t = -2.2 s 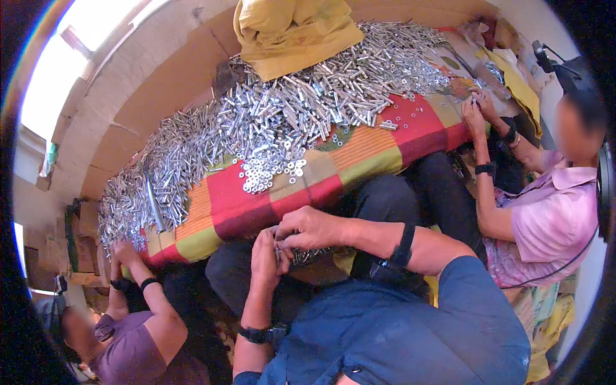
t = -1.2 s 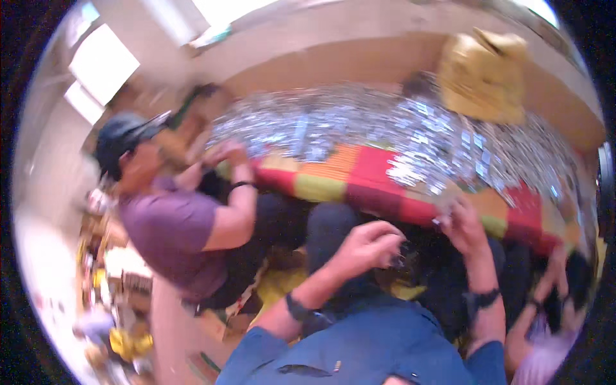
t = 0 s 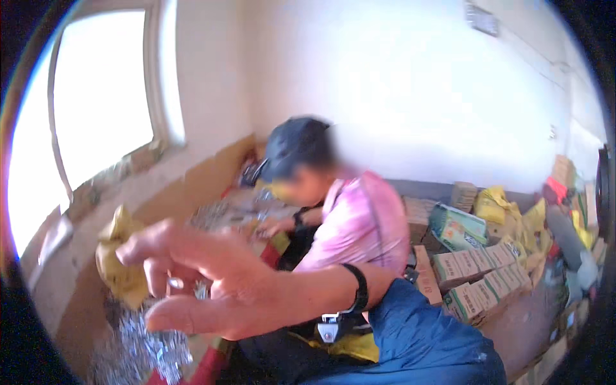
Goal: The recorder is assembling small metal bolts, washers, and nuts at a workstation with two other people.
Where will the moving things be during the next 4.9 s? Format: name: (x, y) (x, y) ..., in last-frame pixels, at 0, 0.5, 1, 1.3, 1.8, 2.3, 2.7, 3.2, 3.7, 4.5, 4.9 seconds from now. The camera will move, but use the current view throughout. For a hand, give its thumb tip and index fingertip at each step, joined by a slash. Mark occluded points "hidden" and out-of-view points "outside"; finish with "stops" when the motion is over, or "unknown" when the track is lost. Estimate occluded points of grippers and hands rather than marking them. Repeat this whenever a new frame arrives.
threaded steel bolt: (176, 284) (198, 309) (210, 371) outside outside outside outside outside outside hidden outside
right hand: (156, 323)/(132, 252) (198, 321)/(190, 307) outside/(199, 382) outside (210, 314)/(212, 309) (210, 307)/(211, 303) (189, 327)/(189, 321) (181, 351)/(177, 347) (185, 378)/(176, 376) stops

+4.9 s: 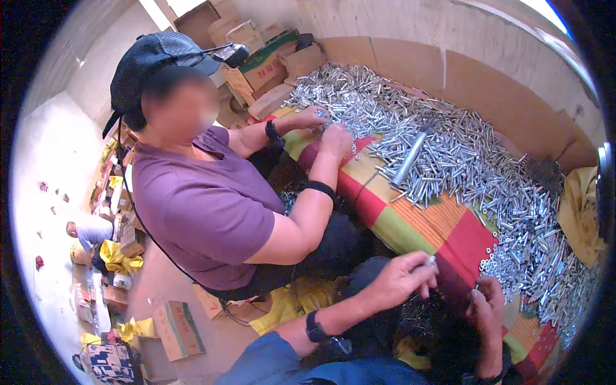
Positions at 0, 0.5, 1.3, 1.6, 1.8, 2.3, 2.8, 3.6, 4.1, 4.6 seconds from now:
threaded steel bolt: (431, 261) (459, 294) (467, 306) (469, 312) (474, 306) (466, 309) (467, 304) (468, 307) (467, 308) (466, 303)
metal anchor sleeve: (475, 288) (475, 293) (475, 301) (473, 311) (479, 307) (473, 305) (467, 304) (468, 307) (467, 308) (466, 303)
left hand: (432, 267)/(433, 274) (462, 299)/(456, 307) (468, 310)/(464, 314) (469, 314)/(469, 314) (470, 305)/(466, 313) (465, 301)/(454, 315) (464, 299)/(452, 312) stops
right hand: (475, 295)/(478, 284) (477, 294)/(482, 287) (483, 299)/(487, 294) (477, 311)/(480, 306) (482, 308)/(483, 303) (475, 312)/(473, 309) (507, 298)/(508, 294) (523, 307)/(524, 306) (507, 311)/(508, 310) (502, 310)/(505, 305)

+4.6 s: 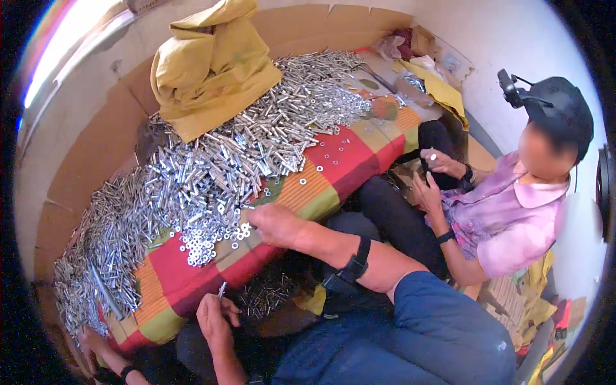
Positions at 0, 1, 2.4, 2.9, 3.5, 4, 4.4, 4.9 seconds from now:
threaded steel bolt: (222, 289) (228, 295) (192, 302) (191, 304) (194, 303) (193, 300) (194, 300) (202, 296)
metal anchor sleeve: (222, 289) (229, 295) (191, 304) (190, 305) (193, 305) (193, 302) (194, 301) (201, 298)
flat steel washer: hidden (231, 290) (192, 300) (191, 301) (195, 302) (194, 298) (195, 298) (203, 295)
left hand: (211, 293)/(226, 306) (216, 295)/(232, 310) (177, 305)/(196, 312) (176, 307)/(196, 314) (181, 305)/(199, 313) (179, 303)/(198, 310) (181, 302)/(198, 309) (187, 297)/(206, 308)
right hand: (260, 226)/(257, 221) (232, 283)/(230, 281) (179, 238)/(177, 232) (166, 240)/(166, 236) (168, 243)/(167, 241) (194, 270)/(191, 266) (207, 263)/(206, 259) (228, 251)/(226, 245)

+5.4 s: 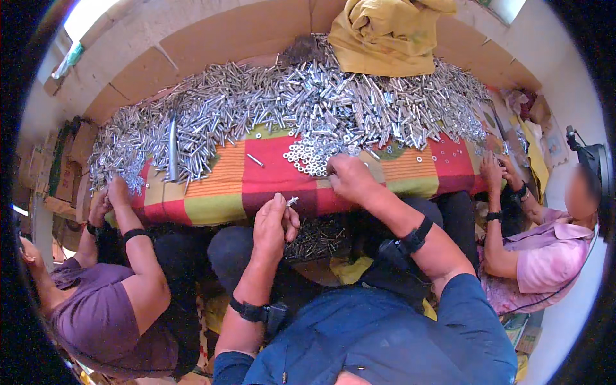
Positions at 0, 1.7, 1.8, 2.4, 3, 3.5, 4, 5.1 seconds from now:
threaded steel bolt: (292, 202) (303, 210) (303, 210) (307, 211) (313, 213) (326, 226) hidden hidden
flat steel washer: (294, 201) hidden hidden (310, 210) hidden hidden hidden hidden
small steel nut: hidden (306, 209) (306, 209) (313, 209) (317, 212) (329, 225) hidden hidden
left hand: (277, 194)/(286, 214) (294, 200)/(301, 220) (294, 201)/(300, 220) (295, 203)/(300, 222) (303, 206)/(304, 226) (319, 225)/(314, 235) (319, 229)/(311, 230) unknown
right hand: (333, 174)/(332, 168) (311, 205)/(311, 210) (310, 205)/(311, 212) (314, 230)/(314, 219) (317, 217)/(315, 213) (333, 225)/(332, 223) (265, 172)/(270, 162) (251, 134)/(251, 132)

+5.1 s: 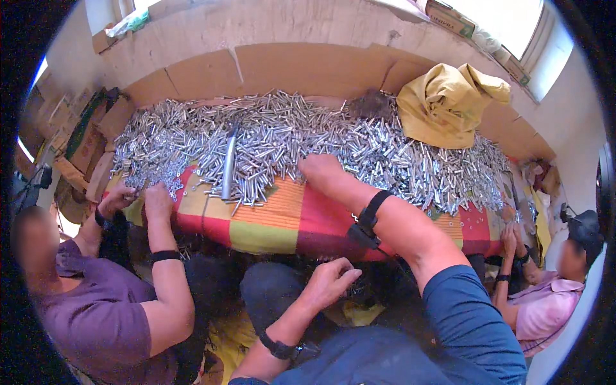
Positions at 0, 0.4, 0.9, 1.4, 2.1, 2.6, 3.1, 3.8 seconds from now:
bunch of steel bolts: hidden hidden (313, 186) (333, 227) (344, 243) (359, 241) (361, 262) (358, 253)
right hand: (309, 173)/(309, 170) (307, 182)/(308, 182) (321, 193)/(323, 190) (332, 237)/(334, 239) (348, 256)/(346, 259) (368, 242)/(366, 244) (365, 263)/(364, 262) (369, 255)/(361, 252)

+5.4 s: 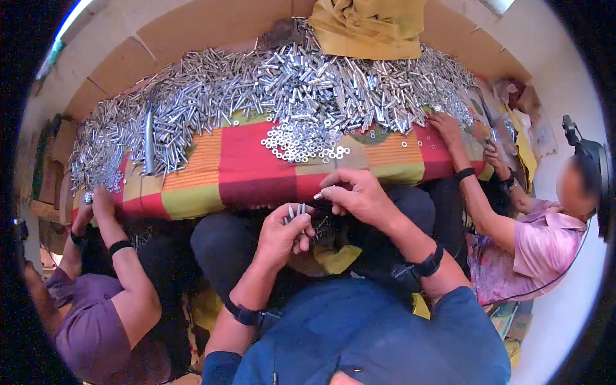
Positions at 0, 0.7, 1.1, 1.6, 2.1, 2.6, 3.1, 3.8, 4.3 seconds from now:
bunch of steel bolts: (295, 212) (290, 212) (283, 209) (280, 209) (283, 207) (274, 202) (281, 193) (275, 193) (273, 194)
metal anchor sleeve: (319, 196) (310, 215) (308, 210) (306, 210) (308, 205) (295, 197) (299, 193) (294, 190) (292, 192)
left hand: (306, 215)/(310, 210) (298, 210)/(302, 219) (293, 209)/(294, 220) (292, 210)/(293, 219) (293, 207)/(296, 218) (284, 197)/(292, 208) (288, 190)/(295, 201) (280, 187)/(291, 199) (277, 188)/(288, 200)
right hand: (328, 190)/(324, 189) (316, 212)/(315, 211) (364, 141)/(367, 139) (357, 147)/(356, 146) (350, 155)/(349, 150) (317, 185)/(320, 184) (311, 181)/(316, 180) (309, 171)/(306, 168) (315, 156)/(318, 149)

